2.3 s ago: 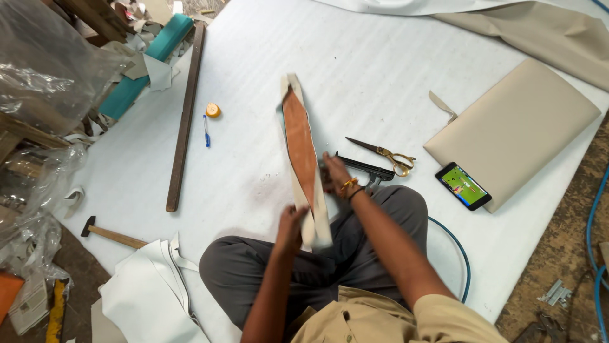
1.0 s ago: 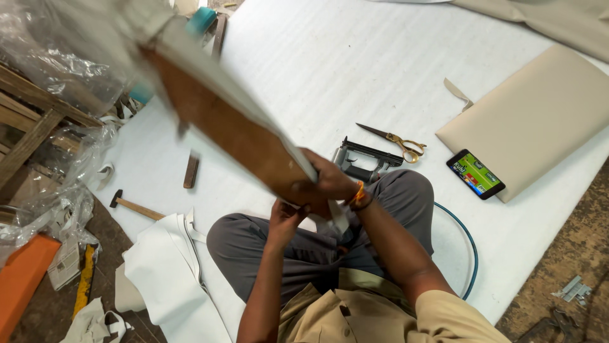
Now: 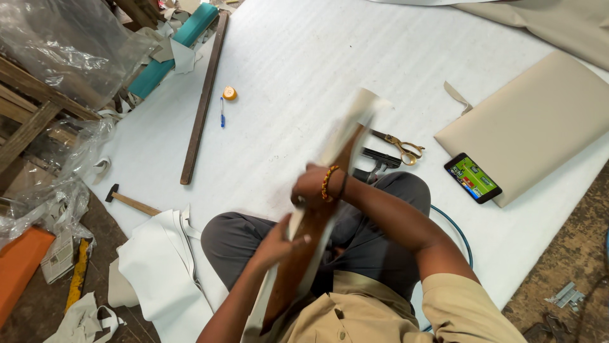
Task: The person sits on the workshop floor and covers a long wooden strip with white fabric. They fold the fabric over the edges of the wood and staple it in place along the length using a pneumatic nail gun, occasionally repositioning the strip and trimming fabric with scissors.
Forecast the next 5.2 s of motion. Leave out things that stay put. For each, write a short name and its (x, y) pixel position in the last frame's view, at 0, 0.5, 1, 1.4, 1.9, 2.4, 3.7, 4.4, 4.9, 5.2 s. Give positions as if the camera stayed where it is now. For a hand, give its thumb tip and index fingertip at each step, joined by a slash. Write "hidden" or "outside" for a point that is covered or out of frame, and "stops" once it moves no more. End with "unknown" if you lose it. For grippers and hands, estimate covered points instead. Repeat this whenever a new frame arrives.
long wooden strip wrapped in off-white fabric: (312, 224) (281, 159) (204, 167) (201, 157) (201, 155) (198, 156) (198, 159) (191, 162) (189, 156) (193, 155)
left hand: (311, 238)/(292, 212) (280, 165)/(275, 159) (204, 171)/(217, 166) (202, 164)/(210, 159) (205, 163)/(210, 161) (201, 163)/(206, 158) (202, 168)/(205, 164) (198, 171)/(204, 166) (199, 168)/(203, 165) (199, 165)/(206, 162)
right hand: (313, 210)/(296, 204) (310, 187)/(306, 187) (293, 172)/(292, 167) (287, 164)/(289, 165) (280, 167)/(284, 165) (295, 164)/(294, 161) (301, 156)/(299, 156) (290, 194)/(292, 196) unknown

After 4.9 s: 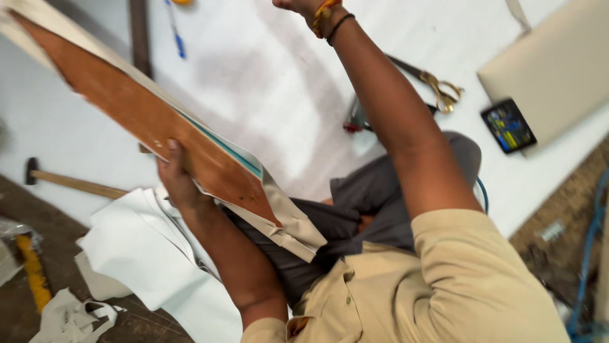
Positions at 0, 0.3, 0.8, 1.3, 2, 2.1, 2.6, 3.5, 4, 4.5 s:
long wooden strip wrapped in off-white fabric: (147, 119) (157, 121) (151, 119) (154, 118) (159, 123) (160, 123) (161, 121) (163, 117) (147, 169) (130, 209)
left hand: (173, 139)/(173, 127) (173, 140)/(178, 125) (175, 140)/(175, 127) (177, 140)/(175, 127) (178, 139)/(174, 131) (178, 139)/(173, 130) (178, 137)/(172, 126) (181, 132)/(174, 121) (132, 181)/(154, 160) (114, 202)/(126, 158)

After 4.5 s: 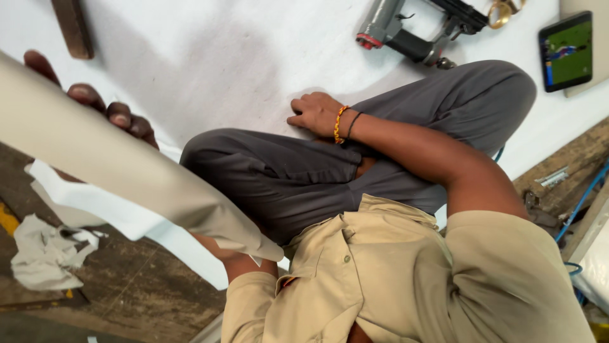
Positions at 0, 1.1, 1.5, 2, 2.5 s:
long wooden strip wrapped in off-white fabric: (67, 141) outside outside outside outside
left hand: (39, 132)/(39, 65) (249, 24)/outside (272, 17)/(262, 0) (268, 8)/outside outside
right hand: (303, 122)/(292, 121) (326, 21)/(318, 25) (296, 35)/(296, 14) (289, 28)/outside (262, 55)/(264, 1)

